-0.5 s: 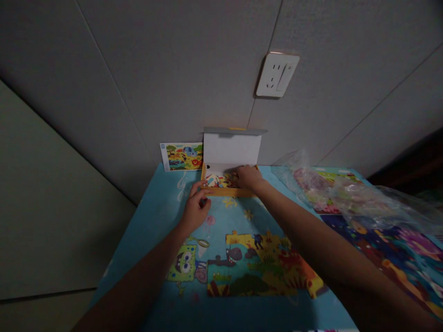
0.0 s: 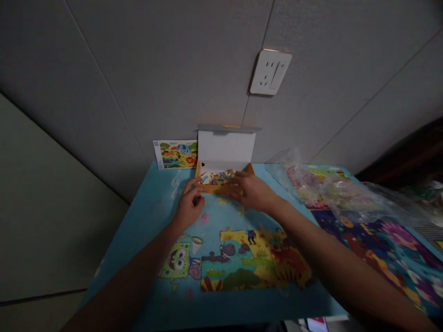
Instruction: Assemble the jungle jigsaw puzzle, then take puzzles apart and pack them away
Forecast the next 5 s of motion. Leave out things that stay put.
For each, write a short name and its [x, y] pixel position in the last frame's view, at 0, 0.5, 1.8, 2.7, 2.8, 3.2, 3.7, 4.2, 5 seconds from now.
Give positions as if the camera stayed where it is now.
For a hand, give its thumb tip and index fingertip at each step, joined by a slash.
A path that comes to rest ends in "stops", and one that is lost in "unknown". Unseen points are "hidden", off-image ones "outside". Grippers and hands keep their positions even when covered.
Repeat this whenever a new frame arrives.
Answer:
bunch of jungle puzzle pieces: [237, 263] [228, 234] [222, 235] [227, 235] [228, 234] [231, 235] [209, 201] [211, 209] [211, 211]
left hand: [202, 198]/[209, 194] [208, 202]/[213, 200] [221, 212]/[218, 206] [226, 219]/[233, 211] [229, 225]/[233, 209] [236, 241]/[241, 218] [210, 200]/[209, 189] [217, 205]/[213, 197] [217, 208]/[215, 197]
right hand: [232, 199]/[227, 188] [237, 259]/[234, 225] [234, 219]/[234, 214] [233, 219]/[228, 217] [233, 218]/[229, 215] [237, 220]/[235, 212] [251, 265]/[249, 231] [252, 261]/[255, 256] [238, 268]/[244, 242]

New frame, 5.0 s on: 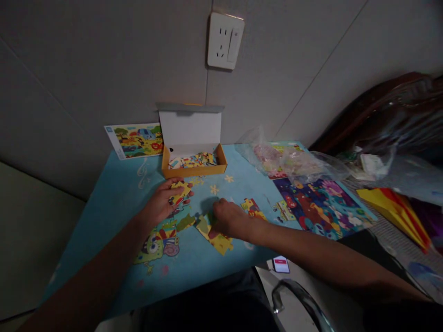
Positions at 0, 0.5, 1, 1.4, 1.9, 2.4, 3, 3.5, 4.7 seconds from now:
bunch of jungle puzzle pieces: [181, 194] [182, 194] [189, 206] [181, 195] [171, 188] [161, 184] [159, 182] [187, 193] [182, 192]
lion section of jungle puzzle: [253, 210] [253, 210] [253, 210] [253, 210] [253, 210] [253, 210] [253, 210] [253, 210] [211, 206]
left hand: [187, 190]/[185, 180] [188, 192]/[185, 182] [190, 198]/[197, 189] [185, 192]/[186, 181] [174, 184]/[174, 175] [166, 180]/[161, 170] [167, 177]/[156, 169] [185, 185]/[189, 182] [186, 189]/[184, 178]
right hand: [211, 239]/[217, 216] [207, 231]/[208, 219] [202, 204]/[200, 190] [212, 244]/[212, 216] [207, 241]/[221, 231] [168, 206]/[182, 205] [148, 227]/[160, 216] [186, 184]/[191, 187] [221, 213]/[220, 202]

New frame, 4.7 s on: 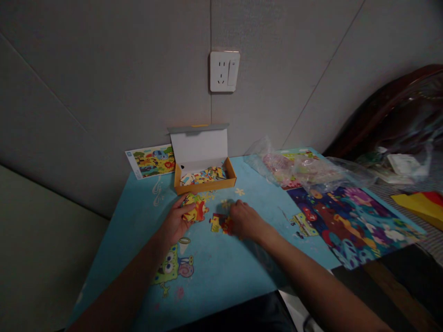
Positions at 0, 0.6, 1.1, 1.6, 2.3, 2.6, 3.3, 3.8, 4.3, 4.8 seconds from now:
bunch of jungle puzzle pieces: [194, 208] [190, 204] [201, 206] [198, 204] [199, 203] [199, 203] [199, 203] [200, 200] [204, 204] [200, 204]
lion section of jungle puzzle: [222, 223] [213, 225] hidden hidden hidden hidden hidden hidden hidden hidden
left hand: [197, 205]/[195, 194] [196, 203]/[191, 193] [206, 218]/[203, 198] [200, 215]/[199, 195] [202, 214]/[200, 196] [199, 211]/[197, 195] [200, 210]/[199, 200] [195, 207]/[193, 197] [202, 216]/[197, 210] [202, 215]/[194, 198]
right hand: [233, 229]/[232, 217] [224, 228]/[217, 219] [213, 205]/[212, 200] [210, 203]/[209, 202] [205, 212]/[201, 197] [204, 209]/[202, 201] [203, 210]/[202, 202] [209, 201]/[206, 193] [210, 203]/[204, 197] [207, 212]/[199, 200]

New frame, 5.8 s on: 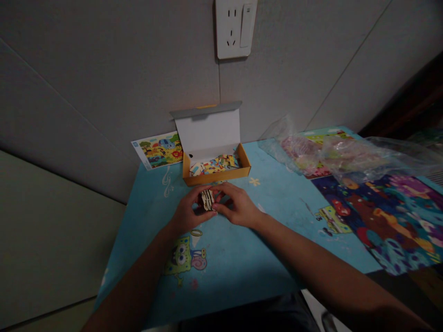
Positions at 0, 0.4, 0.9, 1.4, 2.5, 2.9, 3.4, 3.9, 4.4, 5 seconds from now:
yellow cardboard puzzle box: [215, 156] [215, 156] [215, 156] [215, 156] [215, 156] [213, 157] [211, 156] [213, 169] [213, 169] [211, 166]
bunch of jungle puzzle pieces: [207, 200] [208, 201] [216, 194] [206, 156] [211, 162] [212, 163] [212, 163] hidden hidden hidden
left hand: [215, 213]/[211, 188] [214, 215]/[212, 186] [204, 199]/[198, 176] [193, 190]/[197, 178] [189, 186]/[195, 182] [189, 186]/[195, 182] [184, 182]/[178, 170] [191, 184]/[183, 170] [192, 186]/[185, 171] [189, 185]/[177, 168]
right hand: [214, 207]/[210, 192] [212, 207]/[213, 186] [215, 197]/[216, 181] [206, 156]/[211, 147] unknown

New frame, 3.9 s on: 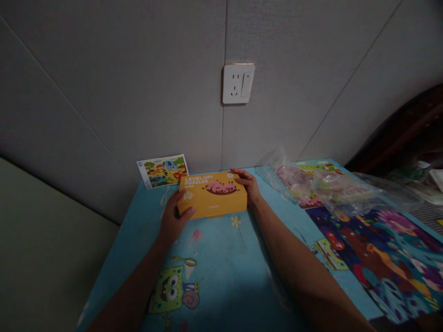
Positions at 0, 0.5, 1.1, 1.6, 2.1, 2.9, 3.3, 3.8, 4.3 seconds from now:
yellow cardboard puzzle box: [213, 194] [212, 193] [211, 191] [213, 193] [213, 193] [213, 192] [216, 183] [220, 179] [220, 181]
left hand: [190, 207]/[183, 192] [190, 209]/[185, 193] [188, 208]/[178, 189] [190, 210]/[184, 194] [192, 213]/[188, 195] [191, 214]/[188, 194] [190, 212]/[189, 195] [189, 212]/[191, 199] [189, 212]/[193, 202]
right hand: [236, 180]/[233, 171] [235, 181]/[233, 172] [238, 180]/[235, 170] [237, 183]/[234, 171] [235, 183]/[228, 177] [205, 202]/[195, 187] [211, 193]/[203, 181] [222, 195]/[216, 176] [214, 202]/[207, 194]

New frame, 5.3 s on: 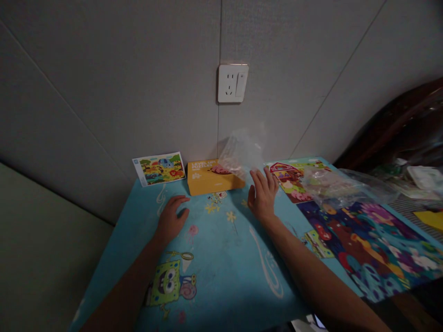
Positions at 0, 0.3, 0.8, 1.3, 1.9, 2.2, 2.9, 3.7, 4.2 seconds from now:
clear plastic bag: [241, 153] [229, 164] [226, 169] [222, 168] stops
clear plastic bag: [336, 186] [336, 186] [336, 186] [336, 186] [336, 186] [336, 186] [334, 186] [320, 182] [311, 147]
right hand: [254, 189]/[250, 171] [245, 192]/[238, 175] [255, 186]/[256, 171] [249, 189]/[241, 182] [260, 194]/[265, 174] [258, 192]/[258, 180] [299, 193]/[334, 181] [293, 191]/[299, 196] [290, 178]/[289, 183]

